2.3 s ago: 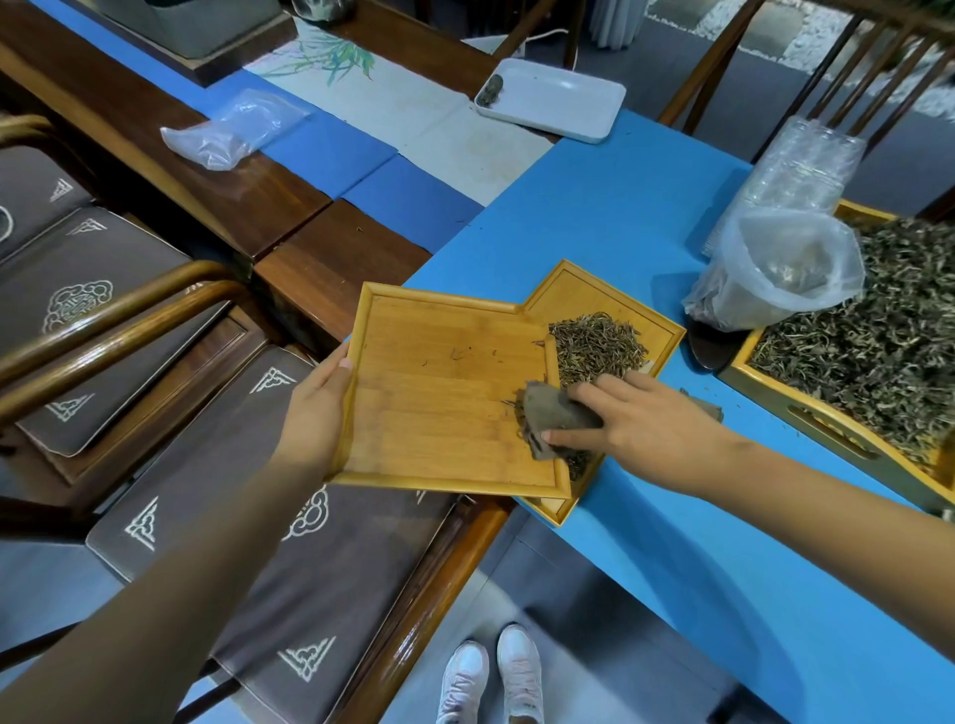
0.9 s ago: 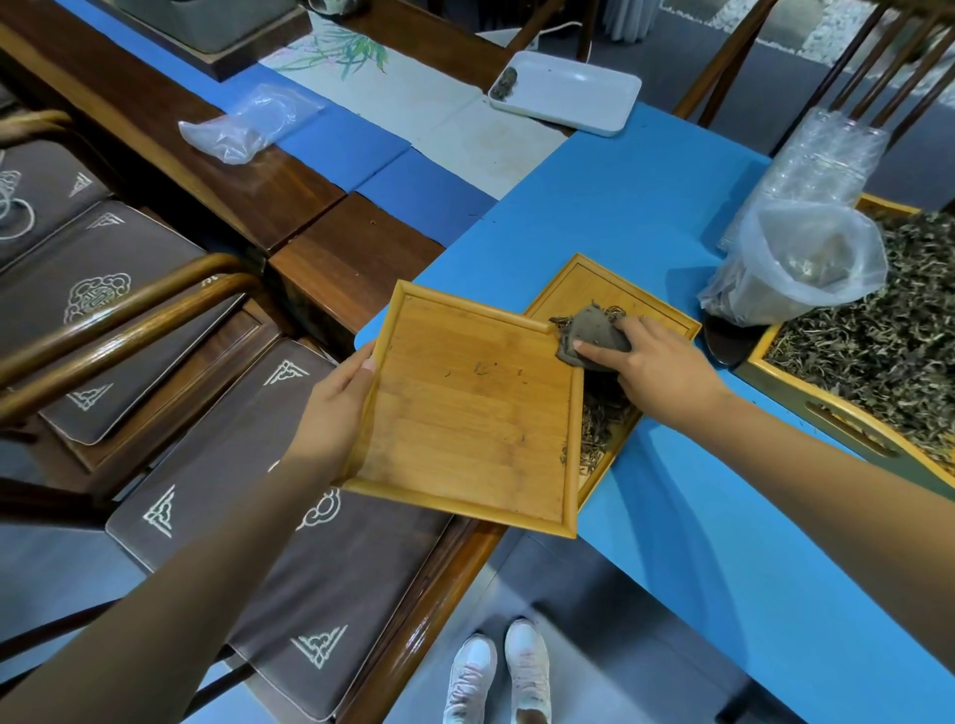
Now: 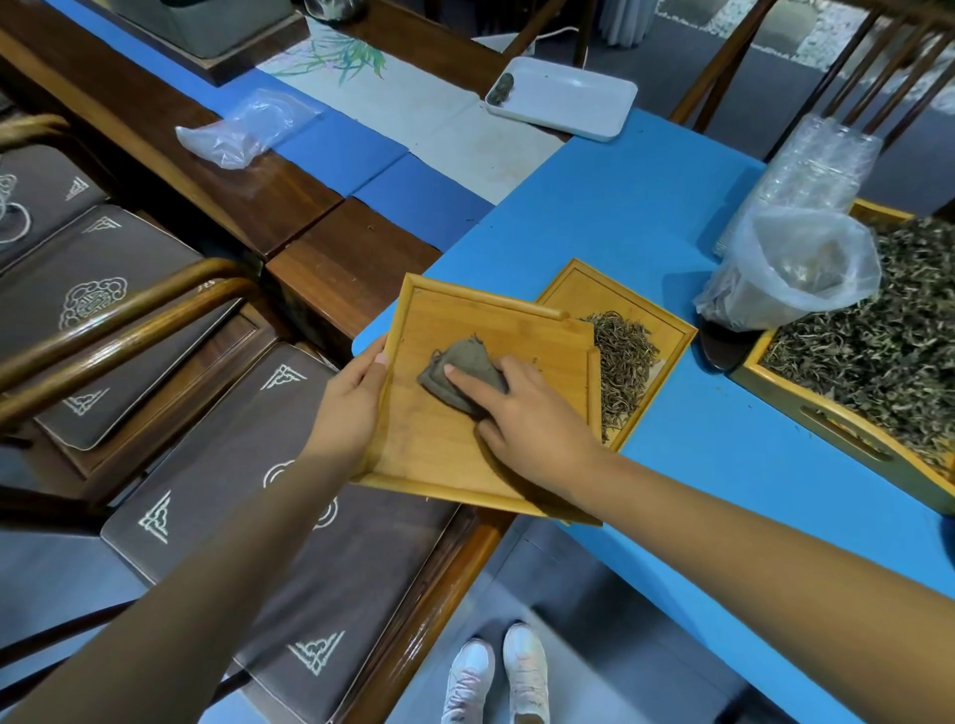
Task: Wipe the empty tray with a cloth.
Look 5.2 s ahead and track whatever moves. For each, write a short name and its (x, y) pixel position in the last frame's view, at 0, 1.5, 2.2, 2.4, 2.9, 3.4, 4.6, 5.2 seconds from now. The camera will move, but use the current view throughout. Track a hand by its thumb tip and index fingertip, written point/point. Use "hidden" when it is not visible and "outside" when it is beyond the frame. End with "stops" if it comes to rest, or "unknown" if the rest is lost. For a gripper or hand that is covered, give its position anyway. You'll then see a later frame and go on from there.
square bamboo tray: (480, 400) (463, 415) (452, 424) (458, 422) (562, 413) (719, 468) (759, 536) (759, 539)
grey-brown cloth: (463, 376) (602, 324) (606, 344) (614, 346) (791, 368) outside outside outside
left hand: (380, 353)/(393, 335) (349, 378)/(364, 352) (342, 379)/(359, 355) (347, 379)/(366, 354) (453, 352)/(481, 338) (632, 380)/(644, 361) (710, 460)/(698, 447) (702, 468)/(693, 475)
right hand: (477, 414)/(447, 357) (606, 351)/(595, 301) (611, 367)/(592, 325) (617, 370)/(598, 325) (728, 387)/(722, 337) (926, 517)/(938, 460) outside outside

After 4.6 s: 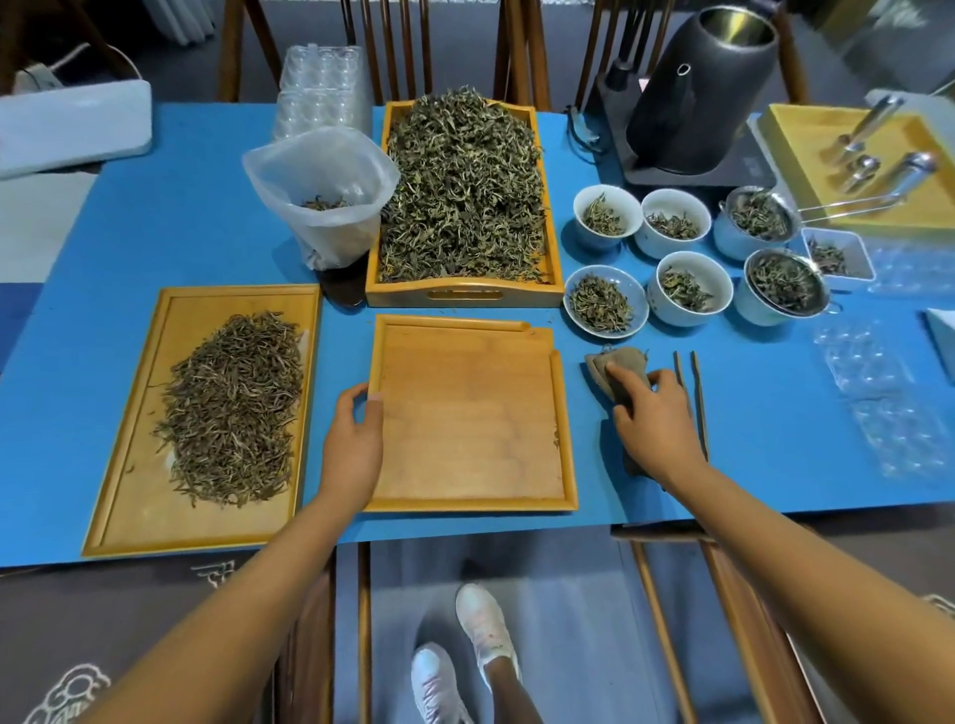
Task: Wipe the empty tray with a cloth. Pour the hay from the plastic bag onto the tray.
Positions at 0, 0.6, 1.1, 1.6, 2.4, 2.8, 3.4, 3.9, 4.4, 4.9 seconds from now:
translucent plastic bag: (324, 194) (324, 194) (324, 194) (324, 194) (324, 194) (331, 195) (330, 194) (344, 221) (410, 355) (448, 418)
batch of dry hay-like leaves: (321, 205) (321, 205) (321, 205) (321, 205) (321, 205) (332, 212) (336, 223) (357, 255) (422, 430) (466, 470)
left hand: (373, 390)/(371, 383) (376, 400)/(376, 409) (378, 402)/(376, 411) (371, 392)/(352, 378) (288, 284)/(274, 270) (307, 265)/(278, 216) (305, 239)/(303, 241) (325, 277)/(333, 249) (396, 401)/(404, 380) (447, 429)/(450, 437)
right hand: (621, 402)/(616, 358) (618, 400)/(612, 358) (615, 405)/(615, 361) (612, 391)/(617, 351) (420, 265)/(411, 228) (363, 252)/(379, 235) (377, 225)/(381, 241) (393, 246)/(398, 263) (456, 362)/(465, 385) (501, 407)/(516, 432)

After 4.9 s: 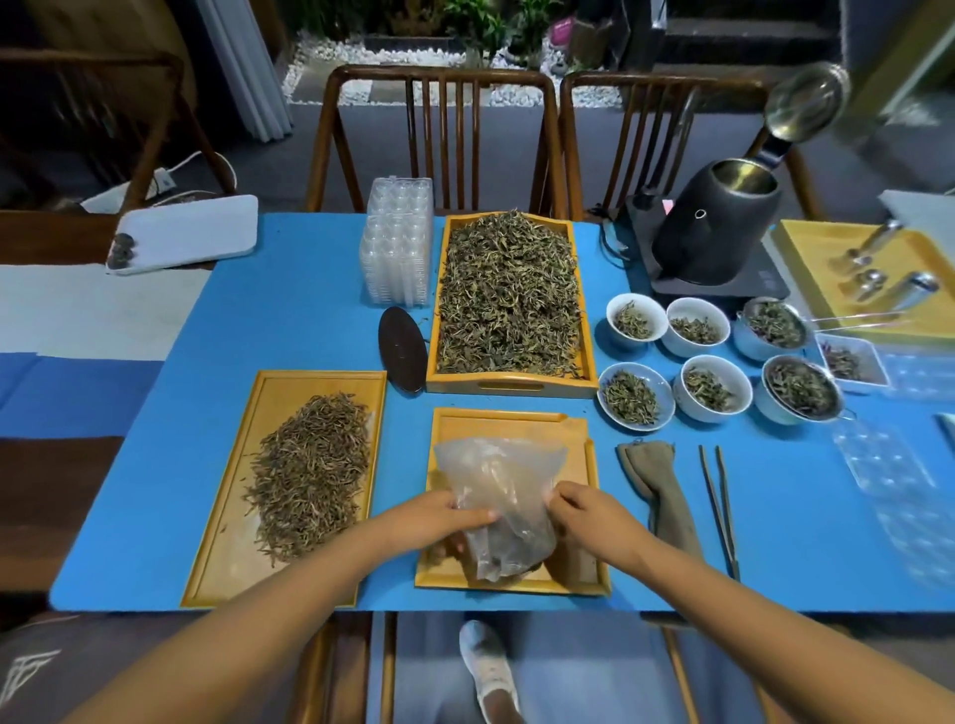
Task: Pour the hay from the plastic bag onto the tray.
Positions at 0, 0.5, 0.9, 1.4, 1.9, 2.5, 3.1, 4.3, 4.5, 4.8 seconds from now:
translucent plastic bag: (501, 505) (514, 519) (516, 500) (521, 479) (523, 463) (503, 452) (474, 341) (447, 316) stops
batch of dry hay-like leaves: (507, 548) (530, 538) (522, 518) (518, 506) (515, 539) (508, 502) stops
left hand: (497, 512)/(497, 518) (494, 483)/(499, 543) (486, 467)/(496, 524) (478, 466)/(496, 533) (482, 453)/(495, 510) (485, 436)/(488, 495) (446, 353)/(443, 368) (397, 354)/(399, 348) (399, 369)/(400, 363) (418, 418)/(418, 410)
right hand: (544, 495)/(558, 520) (558, 500)/(561, 533) (555, 467)/(559, 501) (551, 444)/(564, 459) (552, 433)/(571, 435) (541, 430)/(556, 449) (509, 363)/(513, 365) (485, 343)/(484, 345) (495, 354)/(493, 357) (521, 387)/(519, 390)

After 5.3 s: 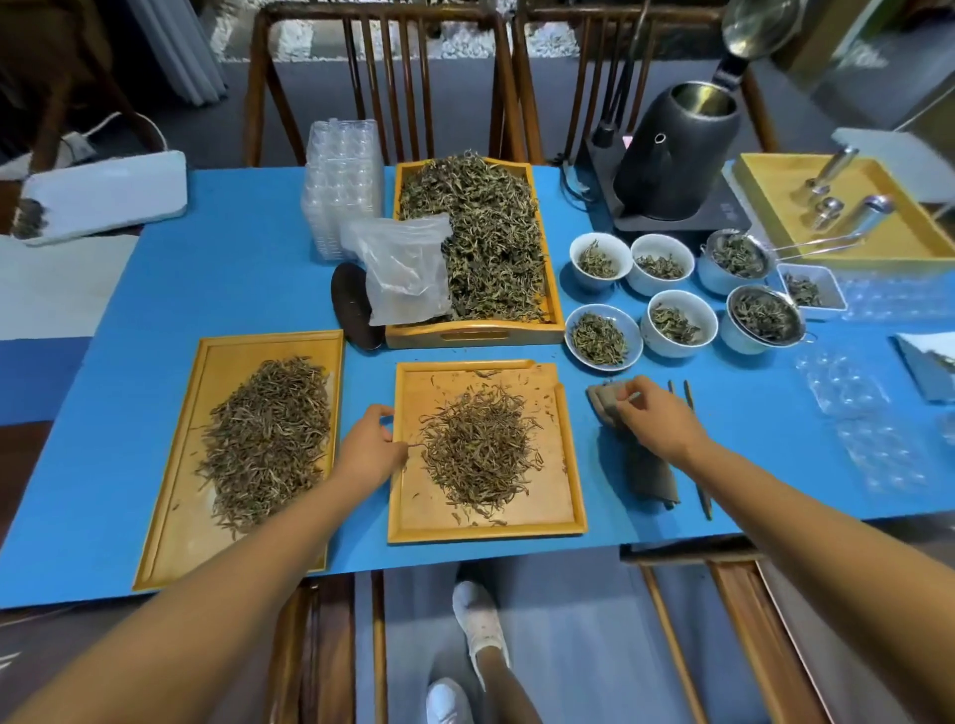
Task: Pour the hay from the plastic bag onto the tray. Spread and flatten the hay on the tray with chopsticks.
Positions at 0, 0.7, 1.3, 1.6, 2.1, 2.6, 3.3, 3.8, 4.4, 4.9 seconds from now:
grey-brown cloth: (639, 448) (621, 433) stops
wooden chopstick tongs: (695, 455) (692, 442) (544, 432) (519, 463) (493, 441) (467, 441) (466, 484) (468, 491) (536, 500) (561, 510)
batch of dry hay-like leaves: (479, 448) (479, 448) (479, 448) (475, 448) (470, 441) (462, 437) (461, 440) (461, 446) (465, 448) (470, 449)
right hand: (621, 401)/(619, 401) (681, 439)/(703, 434) (553, 460)/(559, 439) (535, 490)/(539, 466) (507, 465)/(513, 436) (485, 468)/(493, 444) (490, 503)/(489, 475) (497, 510)/(494, 483) (559, 521)/(556, 494) (591, 535)/(584, 504)

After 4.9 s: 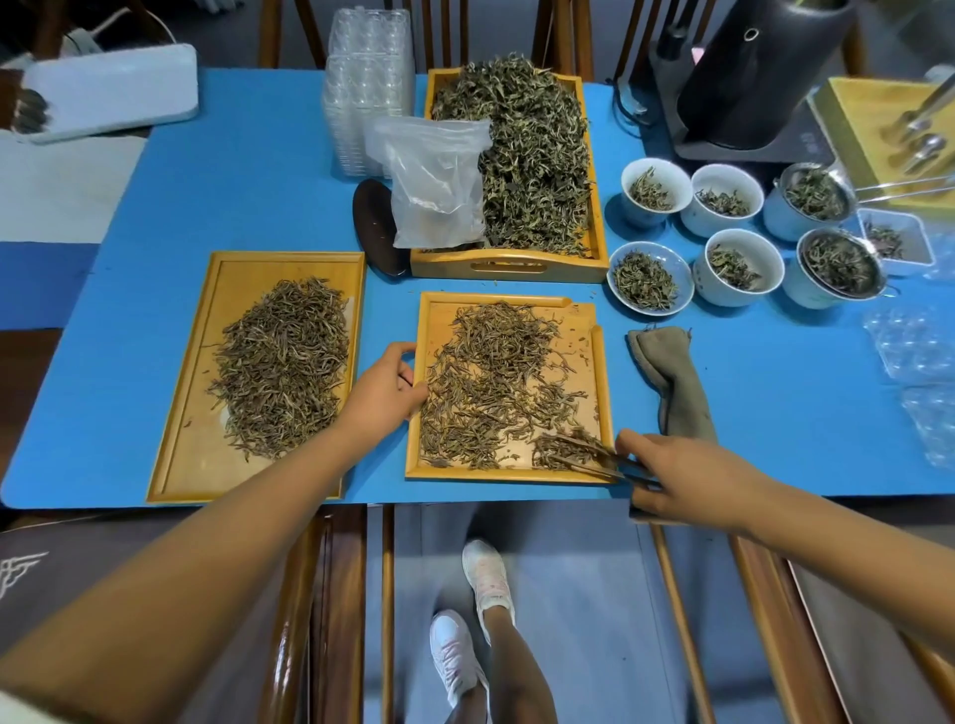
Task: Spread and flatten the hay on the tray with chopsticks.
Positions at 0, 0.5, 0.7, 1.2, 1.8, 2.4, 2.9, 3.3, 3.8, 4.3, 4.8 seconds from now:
wooden chopstick tongs: (594, 457) (616, 454) (586, 436) (504, 435) (563, 441) (545, 422) (513, 346) (489, 343) (491, 329) (501, 340) (547, 357)
right hand: (623, 486)/(618, 453) (642, 478)/(644, 451) (607, 460)/(609, 429) (531, 458)/(533, 426) (580, 463)/(585, 431) (568, 447)/(571, 413) (521, 368)/(534, 342) (504, 366)/(512, 342) (502, 351)/(515, 329) (512, 358)/(520, 335) (556, 381)/(572, 360)

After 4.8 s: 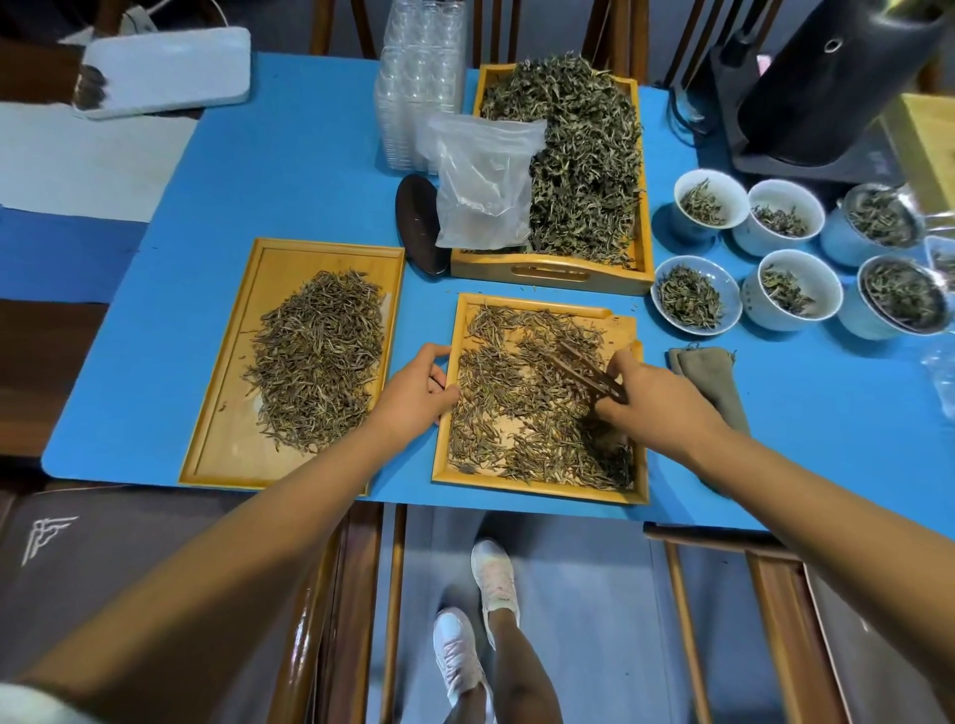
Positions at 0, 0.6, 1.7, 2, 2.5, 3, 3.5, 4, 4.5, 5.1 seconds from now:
wooden chopstick tongs: (585, 370) (599, 416) (625, 421) (633, 414) (563, 415) (565, 412) (572, 369) (600, 354) (627, 382) (610, 415)
right hand: (593, 396)/(611, 376) (616, 442)/(629, 415) (637, 447)/(652, 424) (643, 442)/(657, 419) (578, 445)/(589, 415) (573, 436)/(586, 411) (577, 398)/(594, 375) (601, 380)/(621, 360) (631, 408)/(651, 393) (624, 446)/(639, 429)

